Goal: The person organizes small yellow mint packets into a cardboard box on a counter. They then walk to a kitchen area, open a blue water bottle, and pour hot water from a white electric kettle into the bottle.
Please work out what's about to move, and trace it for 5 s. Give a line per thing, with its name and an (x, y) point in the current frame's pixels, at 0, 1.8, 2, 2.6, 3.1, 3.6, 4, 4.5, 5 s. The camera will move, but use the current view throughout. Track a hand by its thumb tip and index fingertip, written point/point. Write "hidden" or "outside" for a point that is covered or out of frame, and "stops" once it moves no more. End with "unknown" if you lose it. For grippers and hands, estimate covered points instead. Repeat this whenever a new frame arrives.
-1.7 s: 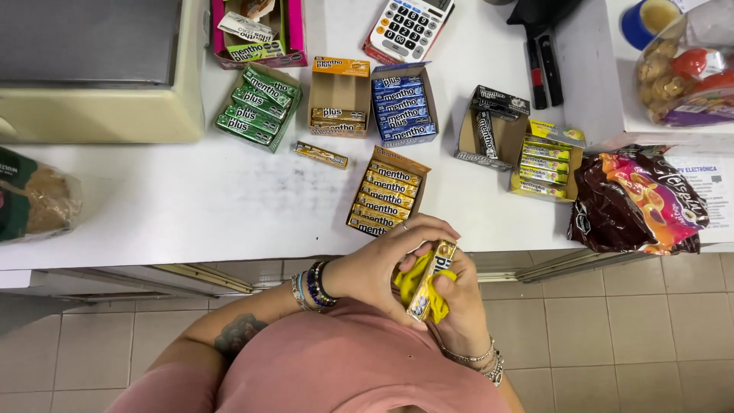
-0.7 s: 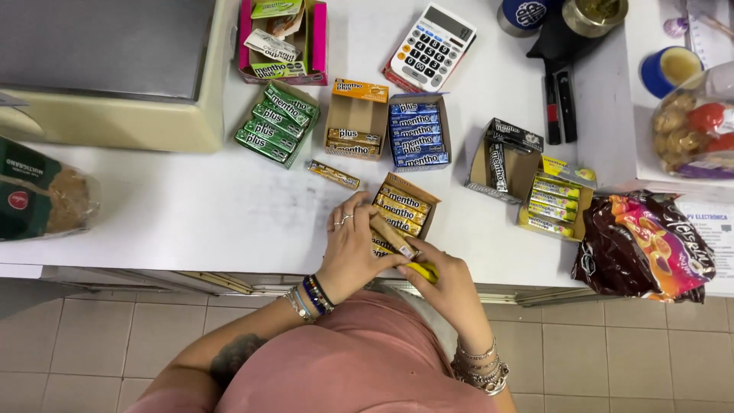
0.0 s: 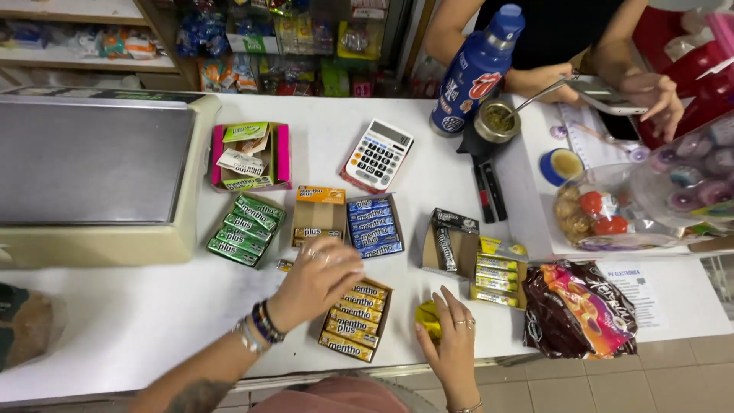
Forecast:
blue thermos bottle with stickers: (471, 80) outside outside hidden hidden hidden hidden hidden outside
blue thermos stopper: (507, 23) outside outside hidden hidden hidden hidden hidden outside
left hand: (363, 278)/(363, 268) outside outside unknown

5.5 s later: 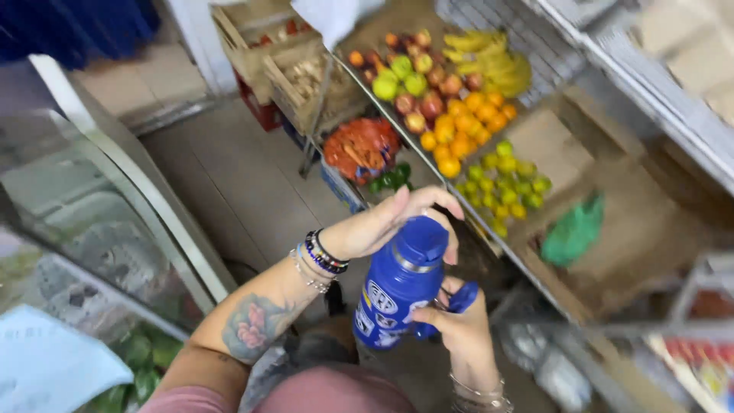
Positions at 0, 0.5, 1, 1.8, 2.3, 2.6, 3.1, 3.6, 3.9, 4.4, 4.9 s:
blue thermos bottle with stickers: (396, 293) (312, 153) (160, 19) outside outside outside outside outside outside outside outside
blue thermos stopper: (421, 241) (320, 113) outside outside outside outside outside outside outside outside outside
left hand: (408, 213)/(457, 224) (325, 113)/(323, 94) outside outside outside outside outside outside outside outside outside
right hand: (410, 310)/(444, 305) (338, 173)/(342, 160) (180, 38)/(199, 17) outside outside outside outside outside outside outside outside

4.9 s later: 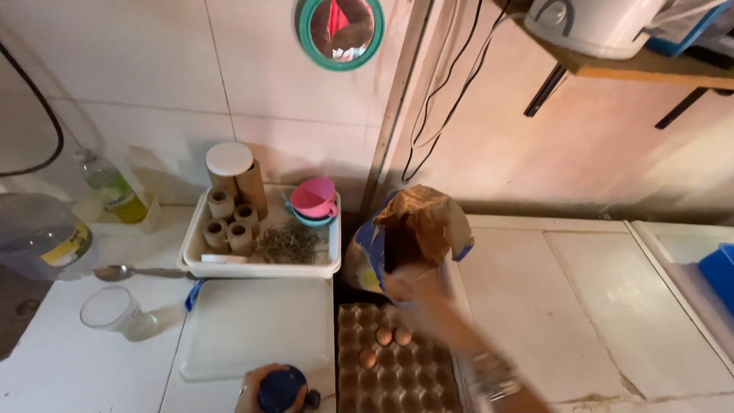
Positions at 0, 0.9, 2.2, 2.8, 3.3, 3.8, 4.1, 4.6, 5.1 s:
blue thermos bottle with stickers: (282, 402) (286, 407) (297, 395) (295, 395) (293, 399) (287, 397) (307, 396) (284, 399) (75, 409)
blue thermos stopper: (282, 388) (286, 387) (281, 380) (262, 389) (257, 390) (266, 394) (273, 401) outside outside
left hand: (307, 383)/(281, 367) (308, 387)/(280, 357) (305, 373)/(268, 389) (262, 380)/(238, 396) (233, 389)/(236, 393) (260, 395)/(248, 388) (258, 399)/(254, 400) outside outside
right hand: (406, 325)/(388, 294) (376, 319)/(375, 286) outside/(288, 361) outside/(289, 360) outside/(291, 363) outside/(308, 367) outside/(334, 395) (315, 396)/(316, 391) (102, 401)/(112, 390)

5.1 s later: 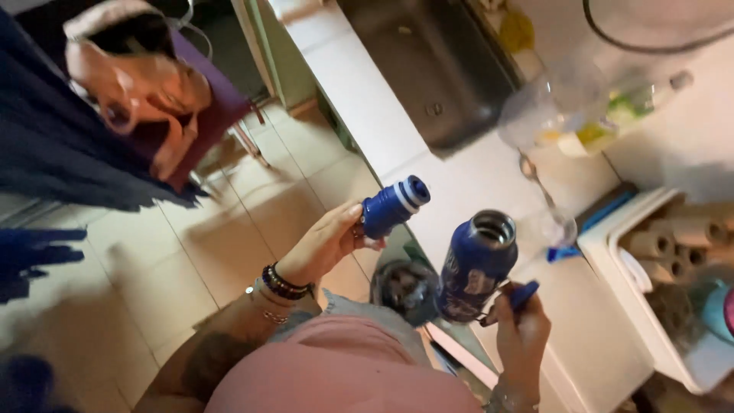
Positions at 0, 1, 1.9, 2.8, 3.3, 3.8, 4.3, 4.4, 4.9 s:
blue thermos bottle with stickers: (475, 270) (450, 76) (445, 95) (506, 135) (459, 157) (433, 245) outside outside outside
blue thermos stopper: (393, 205) (365, 34) (361, 43) (354, 35) (358, 38) (430, 141) (497, 359) (504, 366) (552, 381)
left hand: (360, 209)/(389, 209) (344, 30)/(358, 45) (340, 37)/(354, 54) (336, 25)/(346, 43) (344, 28)/(347, 41) (412, 139)/(419, 136) (492, 341)/(489, 346) (503, 342)/(496, 350) (543, 357)/(538, 372)
right hand: (502, 294)/(506, 290) (452, 52)/(466, 68) (437, 77)/(452, 90) (477, 110)/(474, 120) (465, 133)/(477, 151) (449, 317)/(428, 294) outside outside outside

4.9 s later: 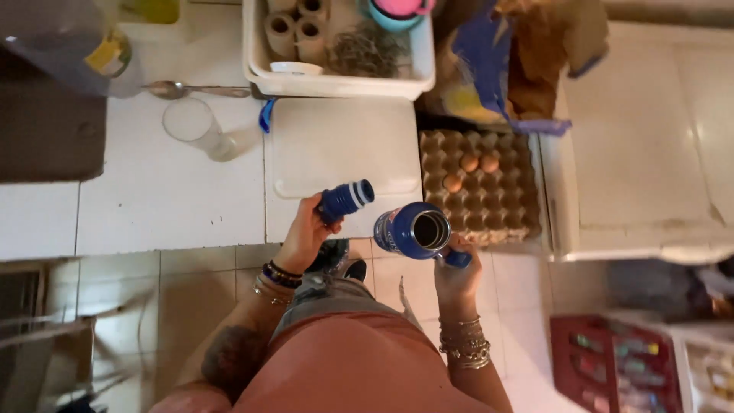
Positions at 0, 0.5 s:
blue thermos bottle with stickers: (409, 231) (391, 207)
blue thermos stopper: (345, 200) (348, 217)
left hand: (316, 195)/(333, 206) (319, 211)/(339, 215)
right hand: (458, 247)/(458, 251) (434, 199)/(433, 203)

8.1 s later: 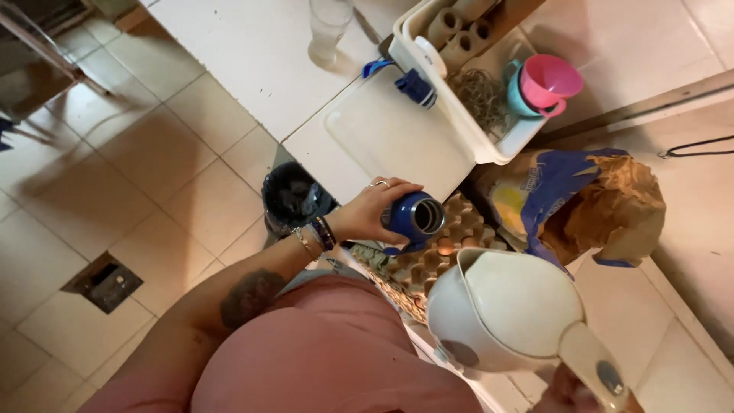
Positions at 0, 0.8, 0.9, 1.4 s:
white electric kettle: (510, 312) (495, 277) (502, 279) (509, 282)
right hand: (585, 343)/(580, 396) (578, 304)/(553, 329) (586, 310)/(569, 330) (604, 308)/(587, 330)

